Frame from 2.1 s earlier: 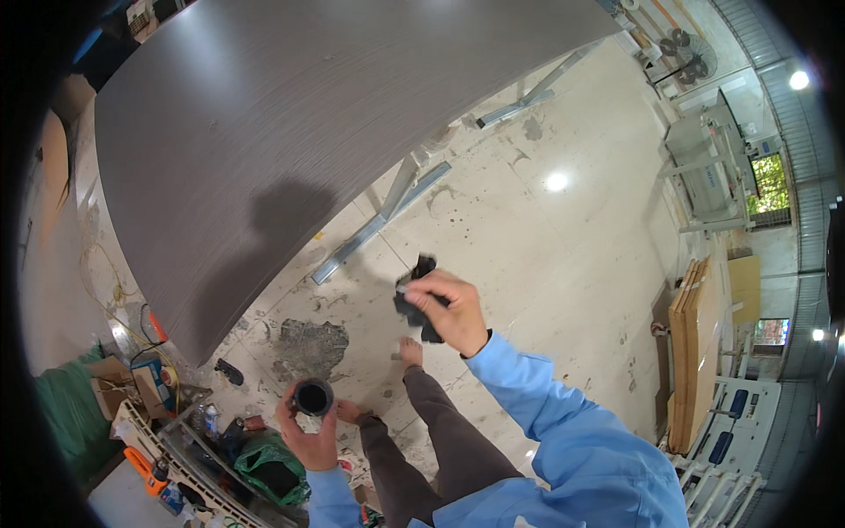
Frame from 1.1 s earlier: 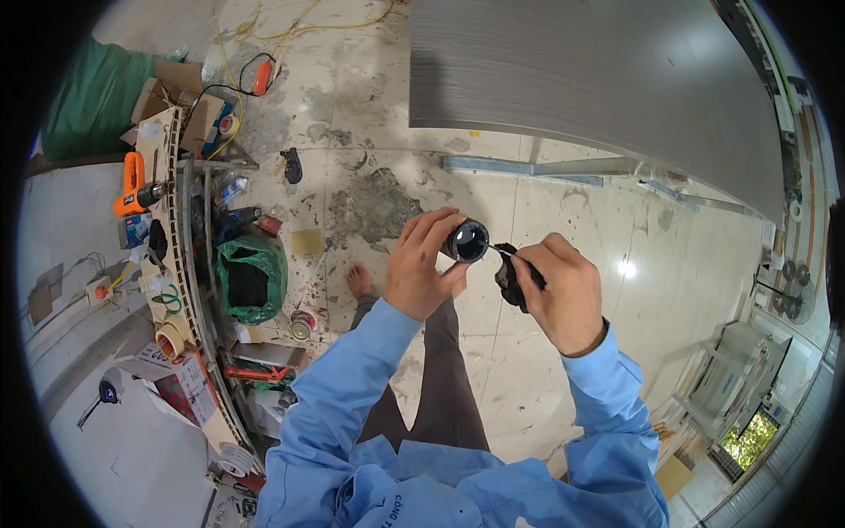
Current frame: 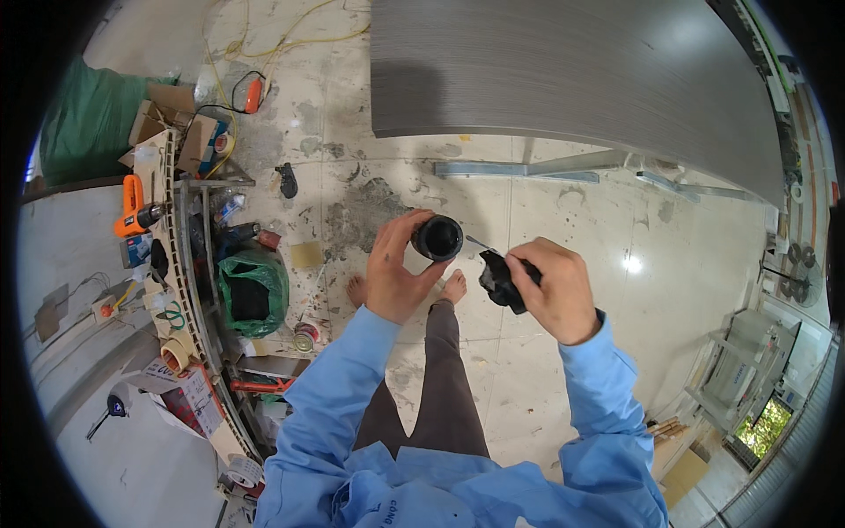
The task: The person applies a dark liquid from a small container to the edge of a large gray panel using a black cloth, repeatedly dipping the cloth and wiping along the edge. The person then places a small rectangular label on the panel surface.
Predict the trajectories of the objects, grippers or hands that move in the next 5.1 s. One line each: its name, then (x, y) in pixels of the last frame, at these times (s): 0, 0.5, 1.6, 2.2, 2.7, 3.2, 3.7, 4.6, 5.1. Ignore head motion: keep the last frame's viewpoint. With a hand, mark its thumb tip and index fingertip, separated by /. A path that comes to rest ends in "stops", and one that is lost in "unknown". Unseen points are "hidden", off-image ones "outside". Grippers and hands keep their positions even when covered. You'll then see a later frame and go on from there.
small jar of dark liquid: (438, 239) (372, 240) (384, 278) (375, 281) (364, 279) (346, 283) (336, 285) (331, 289) (331, 291)
black cloth: (503, 280) (553, 238) (556, 209) (517, 208) (476, 184) (435, 206) (422, 208) (391, 208) (421, 205)
thin applicator stick: (481, 244) (583, 189) (601, 167) hidden hidden hidden (465, 151) (402, 158) (415, 147)
left hand: (447, 258)/(433, 216) (387, 259)/(364, 219) (394, 296)/(377, 259) (391, 296)/(369, 261) (379, 296)/(356, 261) (364, 299)/(338, 264) (353, 301)/(326, 266) (345, 304)/(317, 271) (348, 305)/(318, 272)
right hand: (508, 262)/(508, 256) (575, 208)/(577, 203) (598, 173)/(598, 171) (539, 173)/(543, 168) (489, 164)/(493, 161) (466, 170)/(472, 171) (452, 170)/(455, 171) (409, 173)/(410, 170) (428, 168)/(432, 164)

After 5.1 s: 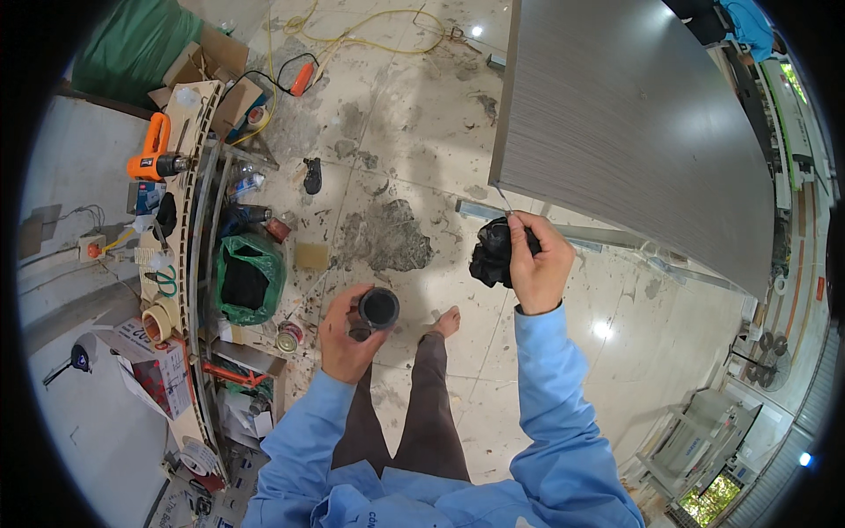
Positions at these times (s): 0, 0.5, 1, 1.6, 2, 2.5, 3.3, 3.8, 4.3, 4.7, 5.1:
small jar of dark liquid: (376, 309) (379, 308) (383, 305) (402, 307) (411, 307) (422, 305) (430, 303) (430, 301) (432, 303) (428, 306) (414, 308)
black cloth: (495, 252) (497, 251) (513, 261) (539, 261) (556, 268) (592, 264) (606, 274) (618, 282) (599, 265) (557, 257) (551, 249)
thin applicator stick: (504, 199) (505, 200) (553, 215) (571, 229) (608, 236) (617, 238) (633, 246) (659, 253) (622, 235) (571, 221) (537, 213)
left hand: (390, 326)/(369, 287) (393, 325)/(372, 287) (395, 323)/(378, 283) (412, 326)/(400, 286) (419, 326)/(411, 285) (428, 325)/(421, 285) (436, 322)/(432, 282) (436, 321)/(432, 281) (437, 323)/(433, 283) (434, 326)/(428, 285) (421, 326)/(413, 287)
right hand: (512, 222)/(514, 219) (511, 221)/(514, 217) (543, 232)/(543, 228) (572, 244)/(573, 240) (601, 247)/(601, 245) (615, 253)/(614, 251) (634, 259)/(632, 260) (644, 262)/(643, 262) (621, 252)/(621, 252) (582, 243)/(581, 240) (560, 237)/(559, 234)

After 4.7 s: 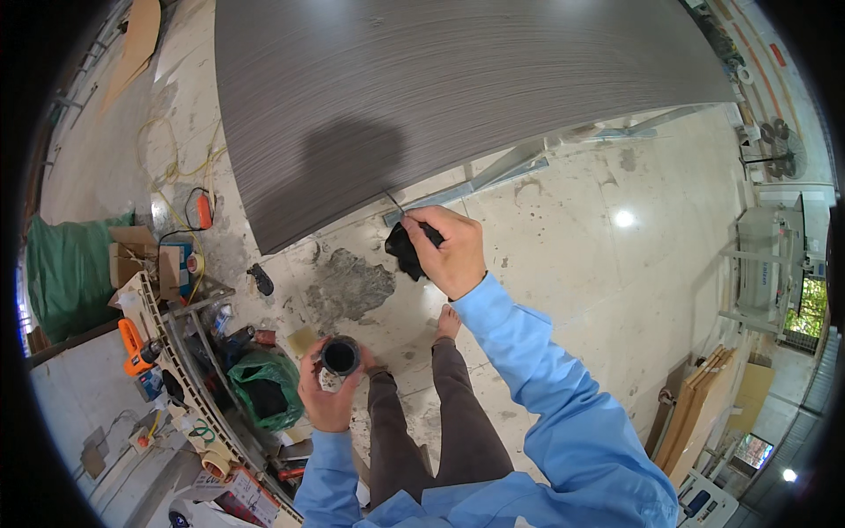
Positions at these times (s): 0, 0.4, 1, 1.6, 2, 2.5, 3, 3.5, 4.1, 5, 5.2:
small jar of dark liquid: (339, 358) (332, 365) (311, 377) (292, 386) (288, 387) (291, 387) (294, 387) (294, 387) (304, 383) (322, 366) (334, 360)
black cloth: (407, 248) (394, 246) (304, 303) (316, 342) (315, 258) (326, 241) (326, 281) (339, 292) (331, 288) (466, 227) (472, 209)
thin applicator stick: (396, 205) (355, 226) (298, 258) (291, 286) (284, 217) (296, 204) (293, 234) (310, 258) (318, 240) (500, 164) (478, 165)
left hand: (358, 370)/(327, 342) (349, 375)/(319, 350) (329, 386)/(296, 365) (310, 391)/(275, 374) (308, 394)/(273, 377) (309, 392)/(273, 376) (312, 393)/(277, 376) (311, 394)/(278, 377) (322, 391)/(290, 371) (341, 377)/(308, 350) (354, 372)/(322, 342)
right hand: (424, 215)/(424, 212) (394, 228)/(394, 226) (320, 270)/(322, 266) (310, 297)/(308, 287) (299, 218)/(297, 209) (303, 197)/(303, 190) (307, 236)/(306, 228) (333, 264)/(334, 259) (345, 253)/(346, 246) (493, 185)/(496, 182) (492, 185)/(495, 183)

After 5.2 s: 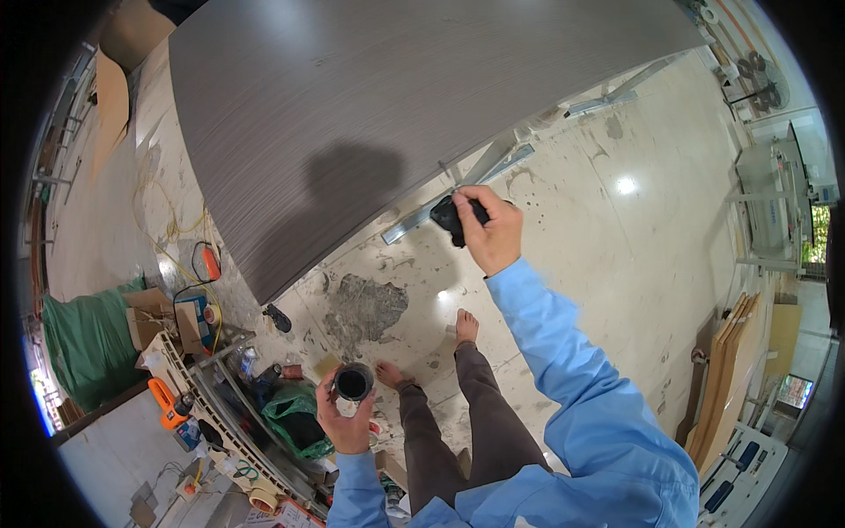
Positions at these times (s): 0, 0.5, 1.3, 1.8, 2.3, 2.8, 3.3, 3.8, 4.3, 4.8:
small jar of dark liquid: (351, 385) (372, 369) (405, 351) (423, 341) (435, 327) (398, 383) (296, 465) (237, 430) (341, 280) (432, 138)
black cloth: (452, 219) (511, 198) (563, 157) (593, 133) (543, 154) (573, 339) (466, 309) (550, 276) (641, 115) (631, 110)
thin applicator stick: (449, 176) (522, 134) hidden hidden hidden hidden (457, 284) (568, 173) (640, 94) (625, 84)
left hand: (372, 393)/(337, 371) (392, 379)/(359, 353) (423, 364)/(394, 335) (441, 357)/(412, 323) (455, 345)/(422, 309) (427, 395)/(377, 369) (317, 463)/(280, 453) (253, 429)/(218, 418) (370, 288)/(298, 256) (466, 161)/(395, 108)
right hand: (466, 192)/(469, 189) (528, 147)/(529, 146) (583, 112)/(581, 112) (630, 122)/(620, 124) (572, 152)/(561, 145) (567, 315)/(569, 317) (463, 294)/(469, 290) (564, 241)/(565, 241) (645, 103)/(647, 103) (632, 93)/(633, 92)

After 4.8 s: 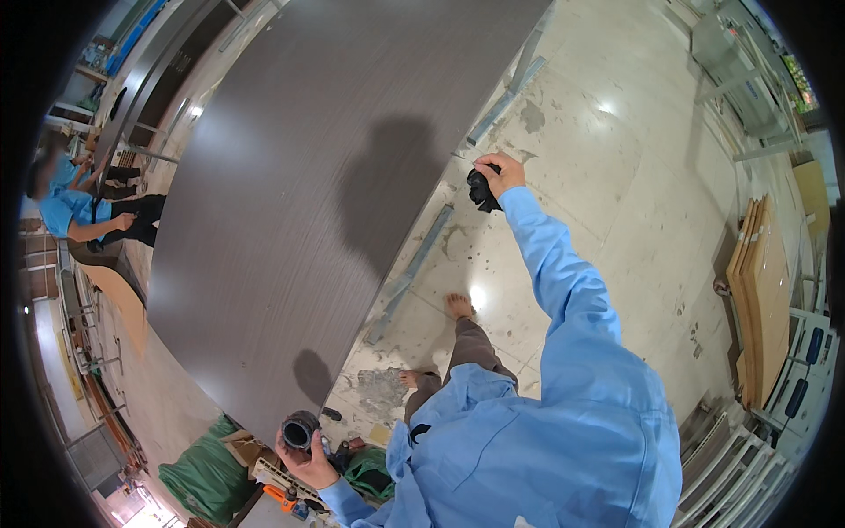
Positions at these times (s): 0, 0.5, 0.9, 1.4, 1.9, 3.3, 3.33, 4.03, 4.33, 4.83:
small jar of dark liquid: (298, 433) (304, 427) (305, 423) (307, 422) (307, 423) (325, 446) (329, 451) (380, 516) (384, 527) outside
black cloth: (482, 189) (482, 188) (487, 178) (478, 188) (494, 152) (515, 308) (514, 313) (398, 396) (347, 443) (318, 456)
thin applicator stick: (463, 160) (473, 147) (474, 143) (461, 162) (483, 118) (507, 279) (503, 283) (405, 377) (364, 413) (306, 458)
left hand: (314, 434)/(281, 428) (320, 428)/(286, 420) (321, 425)/(286, 419) (325, 424)/(289, 418) (325, 424)/(288, 418) (339, 441)/(305, 439) (342, 449)/(309, 449) (382, 519)/outside outside outside
right hand: (476, 166)/(477, 161) (478, 159)/(480, 155) (481, 154)/(483, 150) (472, 165)/(473, 161) (494, 125)/(495, 124) (508, 284)/(512, 283) (505, 291)/(509, 290) (384, 401)/(382, 394) (330, 446)/(332, 441) (309, 458)/(309, 454)

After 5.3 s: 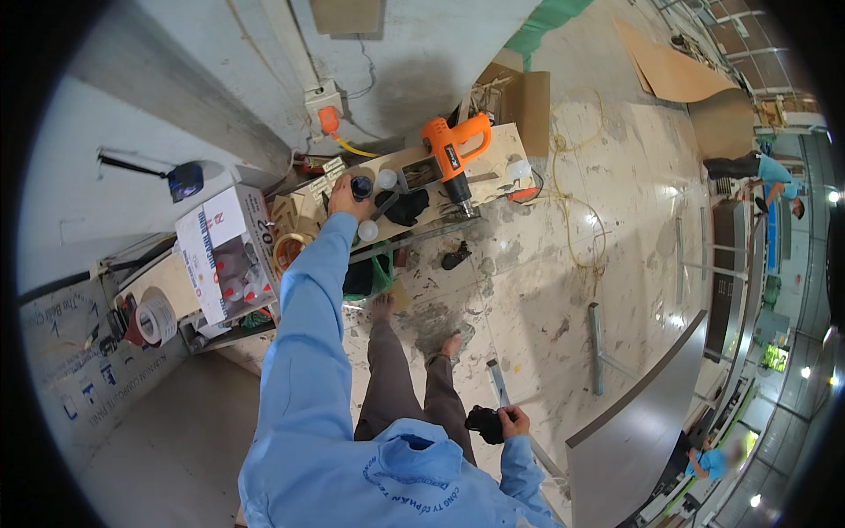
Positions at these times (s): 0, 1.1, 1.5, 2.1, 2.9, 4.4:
black cloth: (485, 424) (491, 370) (391, 335) (397, 342) (599, 426) (629, 419)
left hand: (366, 199)/(351, 177) (453, 348)/(455, 340) (363, 346)/(361, 339) (383, 339)/(388, 334) (448, 333)/(446, 321) (403, 369)/(398, 355)
right hand: (499, 409)/(500, 410) (538, 385)/(536, 382) (464, 289)/(467, 287) (409, 287)/(411, 270) (582, 436)/(596, 430) (614, 434)/(625, 425)

